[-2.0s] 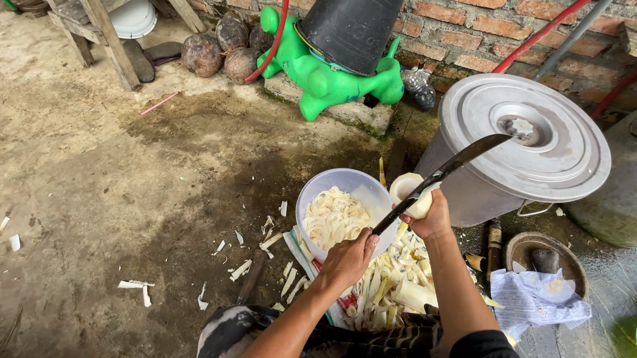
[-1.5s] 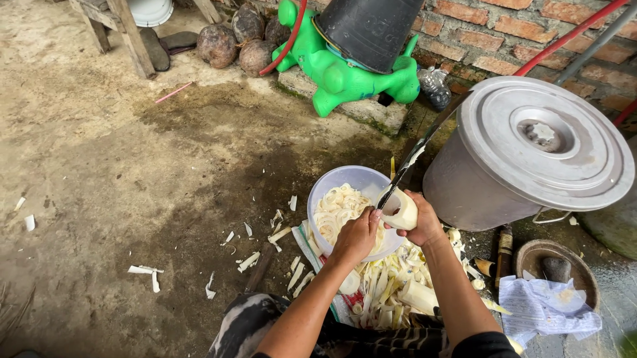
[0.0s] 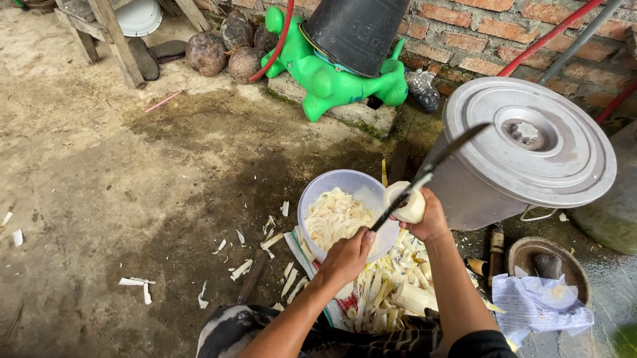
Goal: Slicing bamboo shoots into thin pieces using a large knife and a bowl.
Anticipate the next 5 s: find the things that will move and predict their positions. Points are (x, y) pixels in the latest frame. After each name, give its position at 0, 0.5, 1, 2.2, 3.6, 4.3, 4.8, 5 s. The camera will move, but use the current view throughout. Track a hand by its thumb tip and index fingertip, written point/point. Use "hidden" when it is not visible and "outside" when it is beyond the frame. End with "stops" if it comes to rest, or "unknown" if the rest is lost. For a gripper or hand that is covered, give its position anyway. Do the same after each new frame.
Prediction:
large dark machete knife: (419, 180) (405, 171) (408, 173) (406, 169) (414, 175) (410, 168) (425, 183) (438, 196)
left hand: (368, 232)/(367, 237) (365, 228)/(364, 234) (367, 224)/(367, 230) (371, 219)/(370, 221) (371, 227)/(371, 239) (371, 220)/(368, 222) (374, 230)/(372, 241) (376, 244)/(372, 251)
right hand: (421, 186)/(405, 188) (407, 189)/(391, 195) (414, 185)/(395, 189) (413, 191)/(399, 190) (430, 183)/(416, 185) (405, 191)/(388, 198) (428, 184)/(411, 186) (432, 182)/(417, 185)

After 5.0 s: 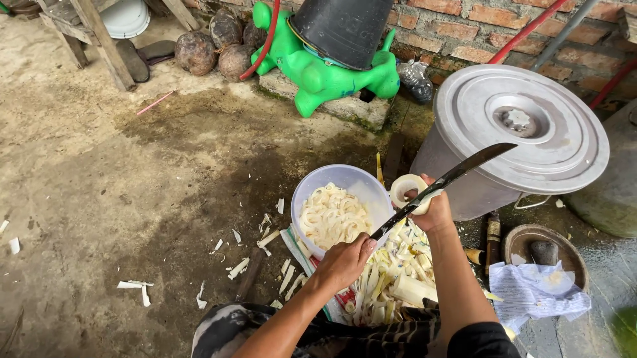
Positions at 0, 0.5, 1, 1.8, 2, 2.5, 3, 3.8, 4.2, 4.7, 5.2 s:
large dark machete knife: (431, 189) (400, 158) (413, 178) (409, 167) (379, 154) (431, 181) (408, 164) (429, 176) (381, 154) (436, 183) (411, 163)
peeled hollow bamboo shoot piece: (411, 194) (391, 206) (406, 194) (395, 211) (385, 216) (409, 191) (393, 213) (410, 195) (386, 221) (422, 191) (396, 212)
left hand: (371, 239)/(368, 246) (367, 215)/(364, 220) (369, 231)/(367, 243) (366, 218)/(363, 222) (354, 205)/(352, 209) (381, 236)/(378, 242) (366, 215)/(363, 225) (379, 229)/(375, 234) (357, 208)/(359, 215) (380, 241)/(376, 246) (368, 216)/(366, 221)
right hand: (426, 175)/(411, 178) (401, 185)/(387, 188) (423, 180)/(417, 175) (401, 190)/(392, 193) (390, 193)/(377, 197) (436, 184)/(427, 175) (397, 192)/(386, 195) (433, 183)/(421, 178) (387, 196)/(375, 201) (448, 179)/(436, 174) (399, 192)/(384, 197)

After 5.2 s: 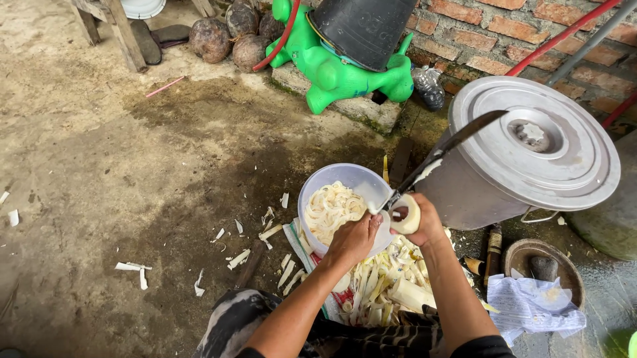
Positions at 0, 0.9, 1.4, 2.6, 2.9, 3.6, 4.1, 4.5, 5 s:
large dark machete knife: (425, 166) (441, 173) (385, 158) (437, 187) (425, 179) (436, 183) (422, 169) (407, 160) (434, 182)
peeled hollow bamboo shoot piece: (404, 214) (416, 202) (391, 222) (433, 190) (425, 196) (422, 198) (406, 208) (409, 202) (420, 199)
left hand: (377, 215)/(373, 220) (385, 228)/(383, 232) (367, 206)/(367, 210) (382, 240)/(376, 248) (378, 230)/(372, 234) (385, 233)/(377, 241) (376, 222)/(369, 231) (370, 212)/(369, 228) (382, 233)/(375, 239)
right hand: (409, 194)/(394, 198) (436, 188)/(425, 184) (395, 200)/(382, 207) (465, 185)/(456, 181) (452, 189)/(438, 182) (448, 187)/(434, 181) (423, 189)/(414, 189) (428, 187)/(414, 184) (449, 193)/(434, 187)

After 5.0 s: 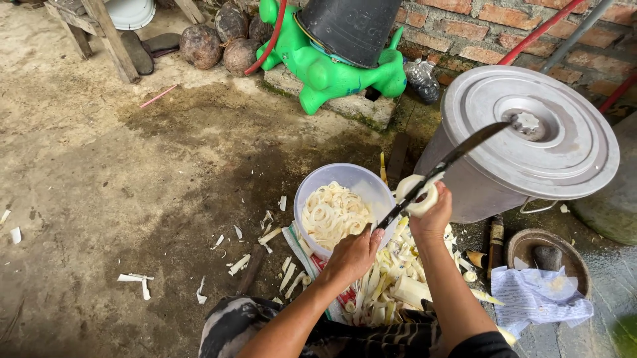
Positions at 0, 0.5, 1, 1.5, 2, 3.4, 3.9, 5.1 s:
large dark machete knife: (430, 178) (394, 155) (439, 181) (415, 162) (439, 175) (386, 157) (434, 177) (356, 180)
peeled hollow bamboo shoot piece: (417, 195) (397, 209) (422, 191) (397, 213) (417, 191) (399, 210) (421, 189) (414, 187)
left hand: (380, 231)/(373, 238) (362, 206)/(360, 218) (384, 235)/(376, 241) (373, 210)/(367, 220) (384, 230)/(377, 239) (364, 209)/(364, 217) (379, 234)/(374, 243) (346, 212)/(349, 222)
right hand: (446, 188)/(431, 183) (407, 191)/(391, 193) (450, 185)/(436, 175) (404, 191)/(393, 195) (446, 184)/(432, 175) (411, 190)/(392, 193) (448, 183)/(438, 173) (445, 177)/(416, 170)

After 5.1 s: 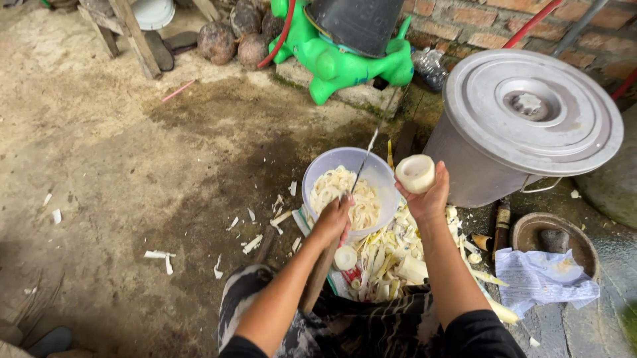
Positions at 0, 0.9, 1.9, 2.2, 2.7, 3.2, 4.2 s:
large dark machete knife: (360, 167) (390, 155) (370, 150) (405, 159) (407, 154) (377, 152) (403, 157)
peeled hollow bamboo shoot piece: (415, 173) (391, 185) (387, 189) (406, 175) (402, 181) (391, 189) (404, 181)
left hand: (351, 196)/(354, 207) (362, 200)/(359, 211) (357, 194)/(357, 204) (371, 212)/(372, 229) (370, 208)/(366, 216) (360, 193)/(363, 213) (369, 207)/(367, 222)
right hand: (444, 162)/(417, 157) (404, 164)/(390, 169) (401, 168)/(393, 173) (430, 162)/(413, 162) (420, 166)/(408, 167) (403, 167)/(390, 175) (425, 166)/(409, 167)

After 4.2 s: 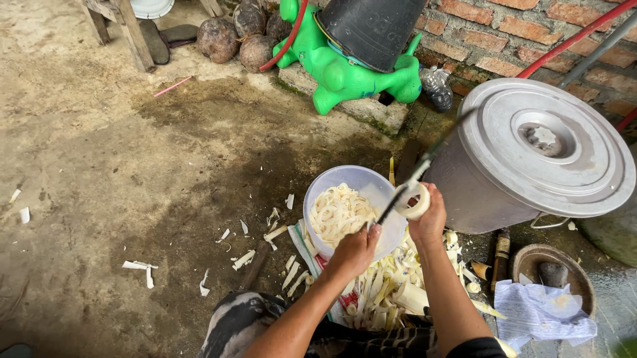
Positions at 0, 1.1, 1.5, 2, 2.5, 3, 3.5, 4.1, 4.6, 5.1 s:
large dark machete knife: (414, 175) (416, 176) (424, 185) (406, 173) (416, 177) (433, 182) (402, 181) (416, 179) (398, 176) (434, 195)
left hand: (375, 227)/(371, 240) (379, 228)/(375, 243) (382, 235)/(375, 243) (374, 223)/(373, 237) (379, 233)/(373, 239) (385, 238)/(379, 247) (373, 228)/(369, 241) (375, 229)/(370, 233) (366, 223)/(364, 239) (375, 244)/(367, 242)
right hand: (436, 186)/(420, 186) (436, 185)/(420, 186) (442, 189)/(430, 187) (429, 188)/(412, 185) (442, 191)/(426, 185) (447, 193)/(434, 188) (432, 190)/(414, 187) (430, 189)/(417, 190) (425, 183)/(398, 188) (428, 184)/(404, 188)

